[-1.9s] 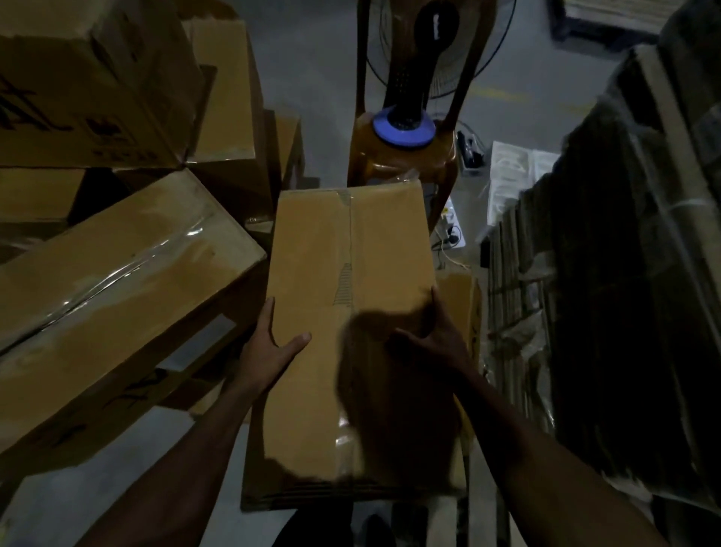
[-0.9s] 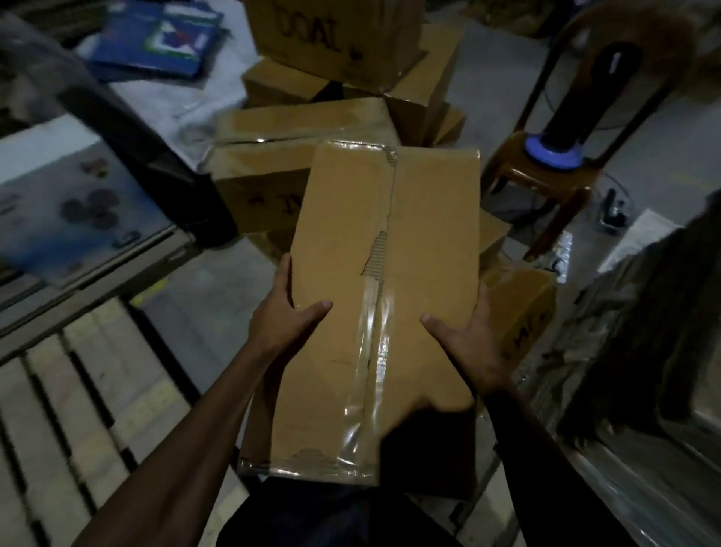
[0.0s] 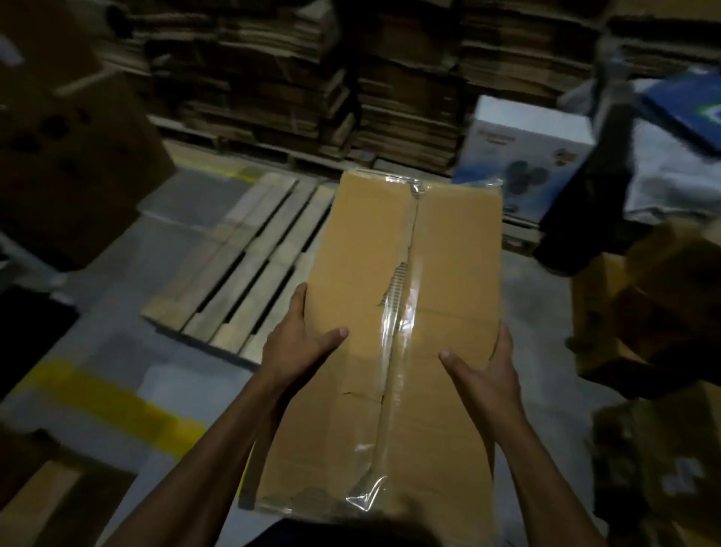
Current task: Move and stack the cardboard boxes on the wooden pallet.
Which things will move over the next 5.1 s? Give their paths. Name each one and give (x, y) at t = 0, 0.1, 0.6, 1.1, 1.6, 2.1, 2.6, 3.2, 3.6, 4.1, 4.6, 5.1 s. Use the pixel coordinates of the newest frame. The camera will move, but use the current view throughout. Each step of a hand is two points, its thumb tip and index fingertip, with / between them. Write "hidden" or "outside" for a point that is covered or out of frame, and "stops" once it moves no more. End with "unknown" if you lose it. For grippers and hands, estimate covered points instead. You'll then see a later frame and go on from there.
plain taped cardboard box with torn seam: (394, 338) (353, 328) (181, 299) (111, 227) (118, 191) (148, 145) (213, 175) (262, 190) (261, 189) (258, 179) (267, 174) (267, 173)
left hand: (350, 330)/(310, 280) (287, 323)/(250, 277) (68, 291)/(16, 269) (7, 196)/outside (20, 145)/outside (42, 84)/(46, 75) (153, 130)/(154, 120) (224, 160)/(221, 152) (223, 179)/(220, 177) (203, 196)/(198, 186) (214, 185)/(212, 189) (212, 183)/(211, 187)
right hand: (438, 351)/(497, 317) (379, 338)/(438, 300) (179, 276)/(228, 230) (101, 185)/(145, 153) (87, 144)/(137, 128) (104, 100)/(144, 86) (192, 143)/(222, 135) (261, 173)/(281, 167) (253, 190)/(269, 185) (237, 208)/(257, 202) (249, 197)/(267, 191) (248, 197)/(267, 191)

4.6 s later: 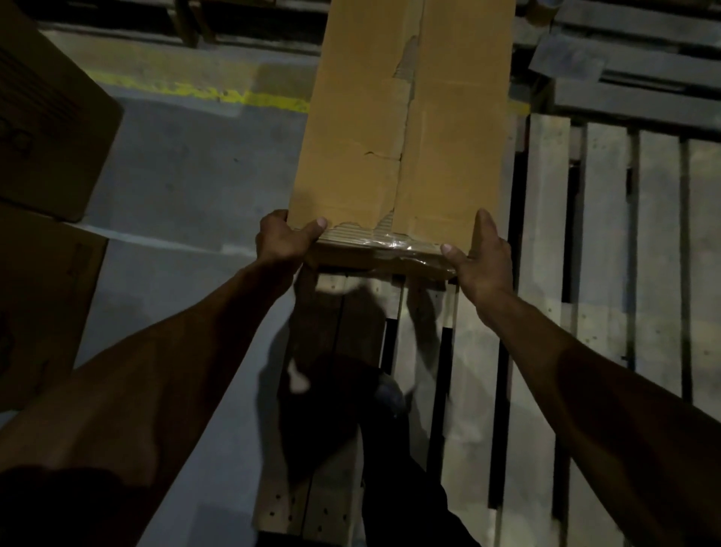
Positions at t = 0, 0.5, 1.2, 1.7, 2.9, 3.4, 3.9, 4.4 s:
plain taped cardboard box with torn seam: (406, 118) (408, 118) (407, 119) (392, 127) stops
left hand: (322, 216)/(305, 218) (317, 213)/(303, 215) (313, 217)/(300, 220) (311, 248)/(288, 249) unknown
right hand: (445, 242)/(485, 208) (442, 242)/(483, 208) (444, 245)/(484, 212) (460, 262)/(487, 240) unknown

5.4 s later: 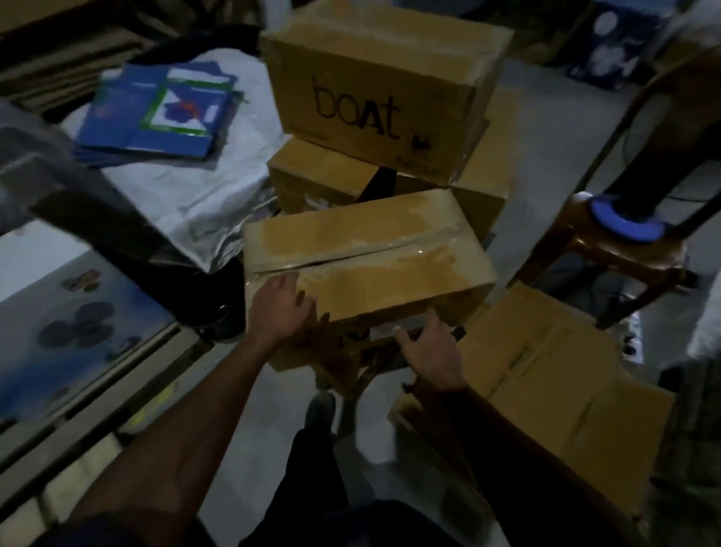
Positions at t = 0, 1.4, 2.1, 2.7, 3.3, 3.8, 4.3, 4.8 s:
faded boAt cardboard box with white label: (366, 265) (352, 293) (341, 350) (230, 514) outside outside hidden hidden
left hand: (312, 294)/(294, 275) (330, 233)/(319, 227) (291, 330)/(252, 339) outside unknown
right hand: (394, 326)/(429, 309) (373, 280)/(418, 316) (395, 339)/(436, 334) (239, 471)/(287, 406) outside outside unknown

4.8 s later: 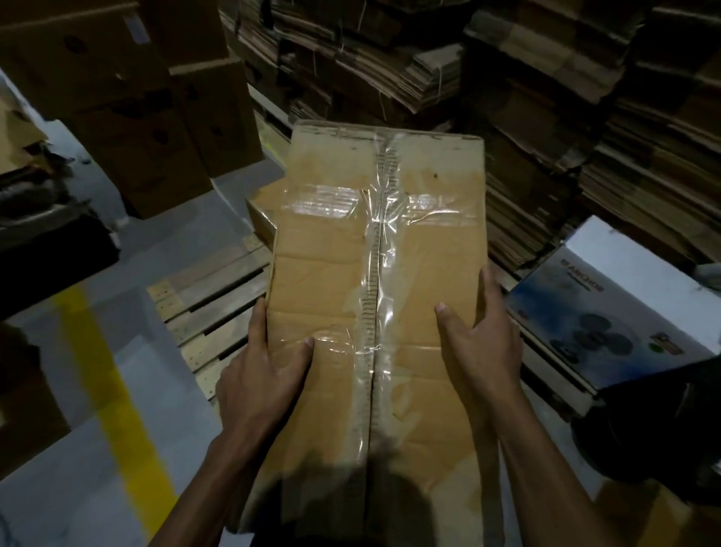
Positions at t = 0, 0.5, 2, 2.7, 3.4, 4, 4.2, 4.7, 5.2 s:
faded boAt cardboard box with white label: (374, 327) (364, 248) (354, 241) (355, 264) (361, 271) (366, 260) (367, 259) stops
left hand: (307, 336)/(259, 293) (289, 195)/(246, 158) (324, 157)/(314, 152) (328, 210)/(321, 204) (328, 231)/(325, 212) (292, 242)/(308, 224) (283, 246)/(301, 223) stops
right hand: (442, 302)/(488, 261) (426, 177)/(473, 143) (384, 170)/(404, 182) (370, 227)/(388, 236) (363, 248)/(386, 252) (324, 270)/(348, 269) (308, 283)/(336, 275) (312, 289)/(339, 274) (310, 268)/(342, 266)

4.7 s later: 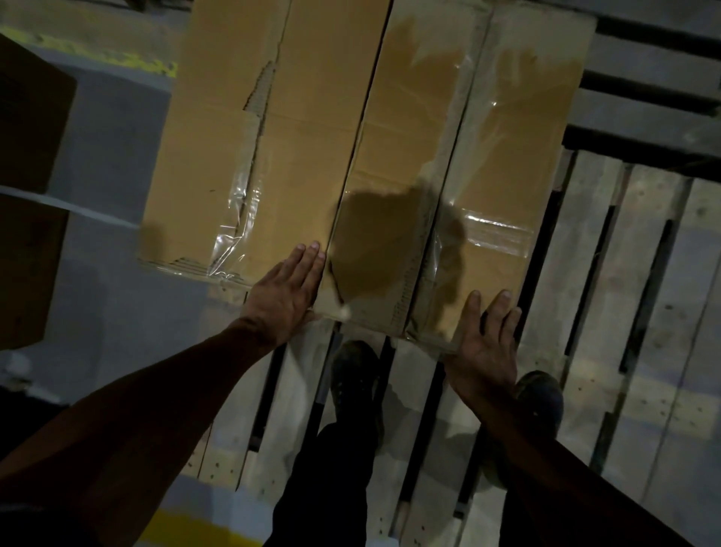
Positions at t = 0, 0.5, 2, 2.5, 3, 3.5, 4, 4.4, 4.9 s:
faded boAt cardboard box with white label: (448, 169) (450, 167) (431, 173) (431, 173) (431, 173) (431, 173) (431, 173) (431, 173) hidden
left hand: (319, 309)/(318, 252) (319, 307)/(326, 251) (329, 431)/(319, 384) outside unknown
right hand: (446, 363)/(480, 300) (421, 339)/(479, 283) (467, 502)/(500, 462) outside outside outside outside unknown

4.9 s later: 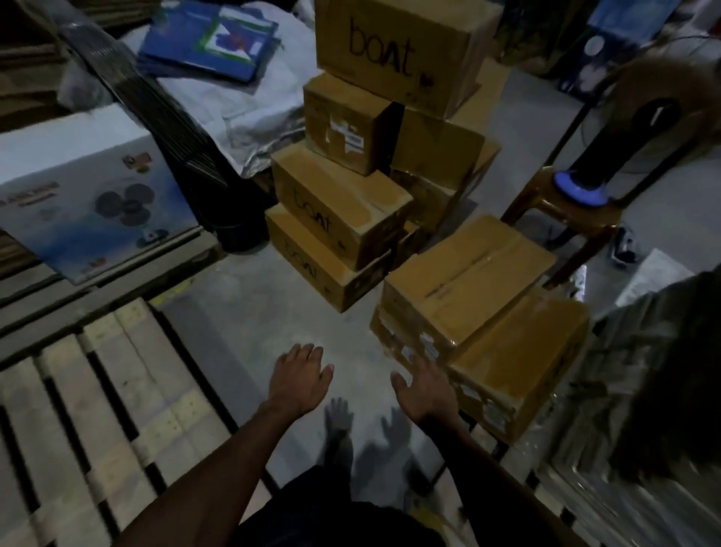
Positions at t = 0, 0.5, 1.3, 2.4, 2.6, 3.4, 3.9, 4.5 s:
cardboard box with large boAt logo: (403, 51) (403, 51) (403, 51) (409, 57) (408, 58) (341, 80) (255, 119) (122, 249)
left hand: (331, 363)/(317, 347) (335, 229)/(317, 231) (326, 92)/(319, 94) outside outside (246, 10)/(236, 20) (136, 79)/(121, 102) outside
right hand: (393, 371)/(413, 356) (385, 228)/(393, 226) (375, 105)/(388, 112) (455, 15)/(483, 37) (455, 18)/(476, 37) (424, 41)/(445, 58) (354, 57)/(373, 66) (177, 135)/(196, 132)

